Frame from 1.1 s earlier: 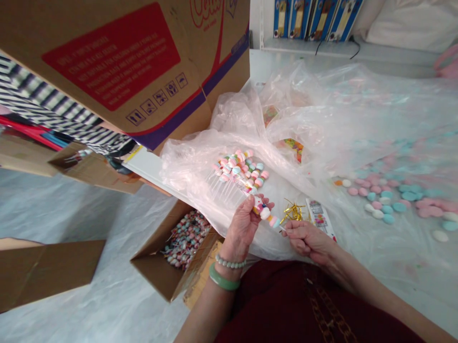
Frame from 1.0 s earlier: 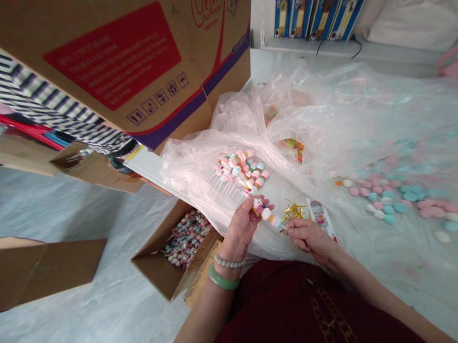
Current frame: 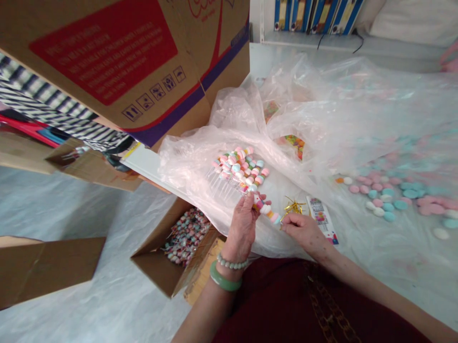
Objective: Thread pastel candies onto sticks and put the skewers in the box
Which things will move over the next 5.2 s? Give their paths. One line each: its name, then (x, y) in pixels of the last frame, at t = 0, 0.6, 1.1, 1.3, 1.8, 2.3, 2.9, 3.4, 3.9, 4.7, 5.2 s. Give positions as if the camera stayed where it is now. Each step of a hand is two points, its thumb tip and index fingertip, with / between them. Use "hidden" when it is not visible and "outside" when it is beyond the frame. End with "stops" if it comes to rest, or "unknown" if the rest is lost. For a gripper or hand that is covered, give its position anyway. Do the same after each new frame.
left hand: (253, 191)/(259, 194) (253, 193)/(260, 196) (249, 189)/(253, 189) (249, 187)/(255, 190) (244, 188)/(255, 192) (246, 188)/(256, 191) (241, 190)/(246, 186) (239, 190)/(247, 188) (251, 191)/(252, 189) (249, 186)/(253, 181) (249, 181)/(255, 189)
right hand: (284, 225)/(287, 232) (279, 224)/(283, 229) (280, 223)/(280, 227) (279, 224)/(281, 227) (277, 224)/(280, 228) (281, 221)/(283, 227) (277, 225)/(281, 229) (280, 218)/(284, 222) (281, 220)/(285, 223) (283, 220)/(284, 224) (283, 222)/(287, 229)

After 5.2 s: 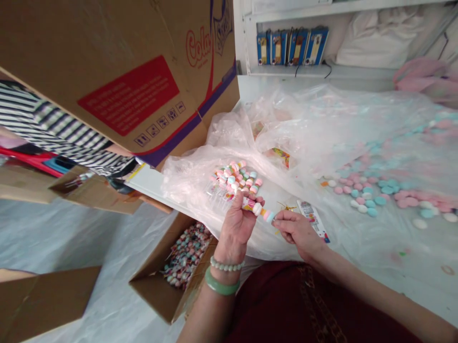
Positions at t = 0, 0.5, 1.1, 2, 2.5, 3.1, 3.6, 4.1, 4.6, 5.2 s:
left hand: (241, 189)/(247, 195) (237, 192)/(248, 197) (243, 192)/(251, 199) (242, 193)/(245, 191) (249, 195)/(253, 196) (237, 190)/(247, 189) (235, 192)/(242, 195) (242, 192)/(250, 197) (242, 196)/(251, 199) (243, 196)/(252, 202)
right hand: (274, 223)/(278, 229) (275, 232)/(272, 241) (274, 224)/(279, 227) (271, 226)/(272, 230) (269, 223)/(275, 225) (269, 221)/(276, 225) (266, 224)/(271, 230) (273, 217)/(277, 220) (273, 220)/(274, 223) (272, 217)/(276, 219)

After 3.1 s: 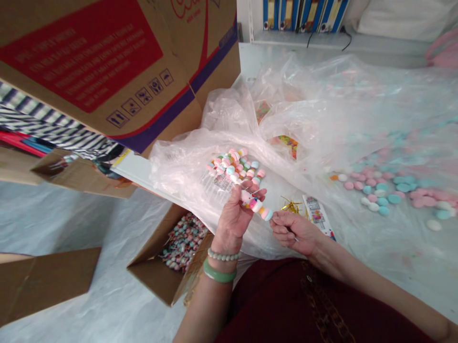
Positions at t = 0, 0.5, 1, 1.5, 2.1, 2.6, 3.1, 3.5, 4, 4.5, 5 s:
left hand: (237, 185)/(249, 184) (234, 186)/(243, 190) (242, 187)/(252, 192) (242, 190)/(252, 194) (244, 190)/(254, 198) (244, 188)/(255, 198) (240, 188)/(250, 190) (239, 188)/(254, 191) (244, 189)/(260, 193) (246, 187)/(257, 196) (254, 196)/(256, 185)
right hand: (273, 222)/(280, 225) (270, 223)/(275, 231) (277, 216)/(282, 219) (276, 218)/(277, 222) (276, 216)/(280, 217) (275, 215)/(279, 217) (272, 219)/(272, 226) (272, 221)/(260, 207) (273, 225)/(258, 213) (275, 216)/(267, 206) (276, 214)/(283, 220)

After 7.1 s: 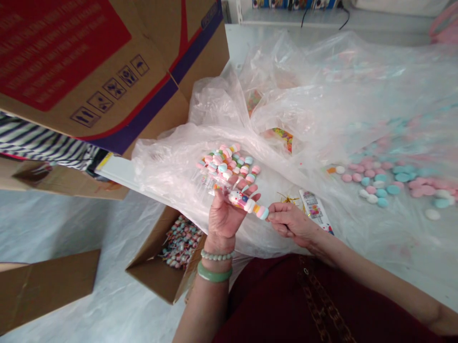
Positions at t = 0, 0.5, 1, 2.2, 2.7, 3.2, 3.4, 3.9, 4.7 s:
pastel candy skewer in a printed clear wrapper: (250, 206) (252, 206) (254, 204) (252, 199) (252, 199) (255, 199) (258, 200) (257, 218) (254, 214)
left hand: (224, 187)/(236, 181) (233, 184)/(241, 191) (238, 186)/(247, 187) (232, 184)/(246, 178) (231, 186)/(238, 182) (242, 187)/(250, 187) (244, 189)/(255, 189) (234, 197)/(242, 199) (236, 197)/(244, 197)
right hand: (268, 217)/(270, 220) (266, 219)/(270, 223) (268, 213)/(271, 216) (268, 212)/(270, 215) (268, 209)/(271, 212) (268, 210)/(273, 220) (271, 213)/(275, 222) (277, 231)/(279, 233) (273, 225)/(277, 233)

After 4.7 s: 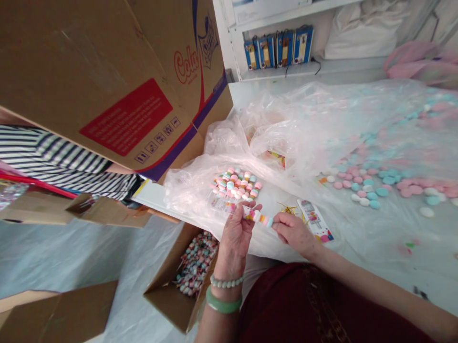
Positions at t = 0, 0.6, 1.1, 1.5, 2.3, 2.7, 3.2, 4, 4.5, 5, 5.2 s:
pastel candy skewer in a printed clear wrapper: (256, 217) (254, 216) (257, 213) (256, 213) (257, 211) (257, 209) (260, 208) (254, 211) stops
left hand: (241, 204)/(247, 203) (234, 199)/(244, 196) (241, 199)/(246, 199) (241, 198)/(245, 198) (247, 197)/(254, 199) (248, 199)/(256, 199) (257, 200)/(264, 202) (238, 193)/(247, 196) (237, 195)/(248, 195) (238, 196)/(250, 198) (239, 199)/(250, 200)
right hand: (272, 226)/(276, 233) (269, 228)/(273, 236) (272, 222)/(276, 228) (271, 224)/(275, 230) (268, 223)/(274, 230) (271, 220)/(274, 228) (271, 217)/(271, 224) (270, 223)/(270, 228) (270, 219)/(274, 223) stops

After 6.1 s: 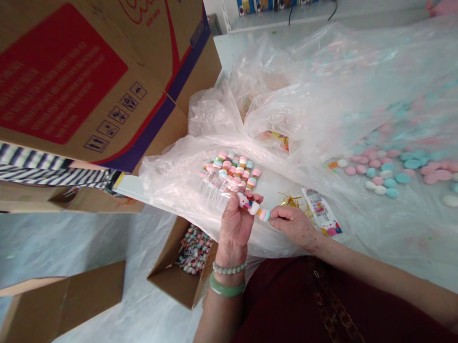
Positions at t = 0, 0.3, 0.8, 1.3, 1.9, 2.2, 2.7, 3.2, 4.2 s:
pastel candy skewer in a printed clear wrapper: (254, 209) (256, 203) (256, 207) (257, 205) (259, 204) (262, 207) (260, 215) (259, 214) (264, 203)
left hand: (235, 189)/(243, 190) (247, 190)/(255, 193) (233, 190)/(243, 188) (235, 188)/(244, 188) (238, 187)/(247, 187) (244, 193)/(252, 197) (241, 201)/(254, 198) (242, 205)/(244, 202) (267, 205)/(272, 201)
right hand: (271, 221)/(277, 228) (271, 218)/(275, 224) (273, 218)/(278, 223) (273, 216)/(278, 224) (275, 216)/(277, 224) (279, 216)/(281, 220) (279, 229)/(283, 228) (279, 223)/(289, 231) (277, 217)/(282, 221)

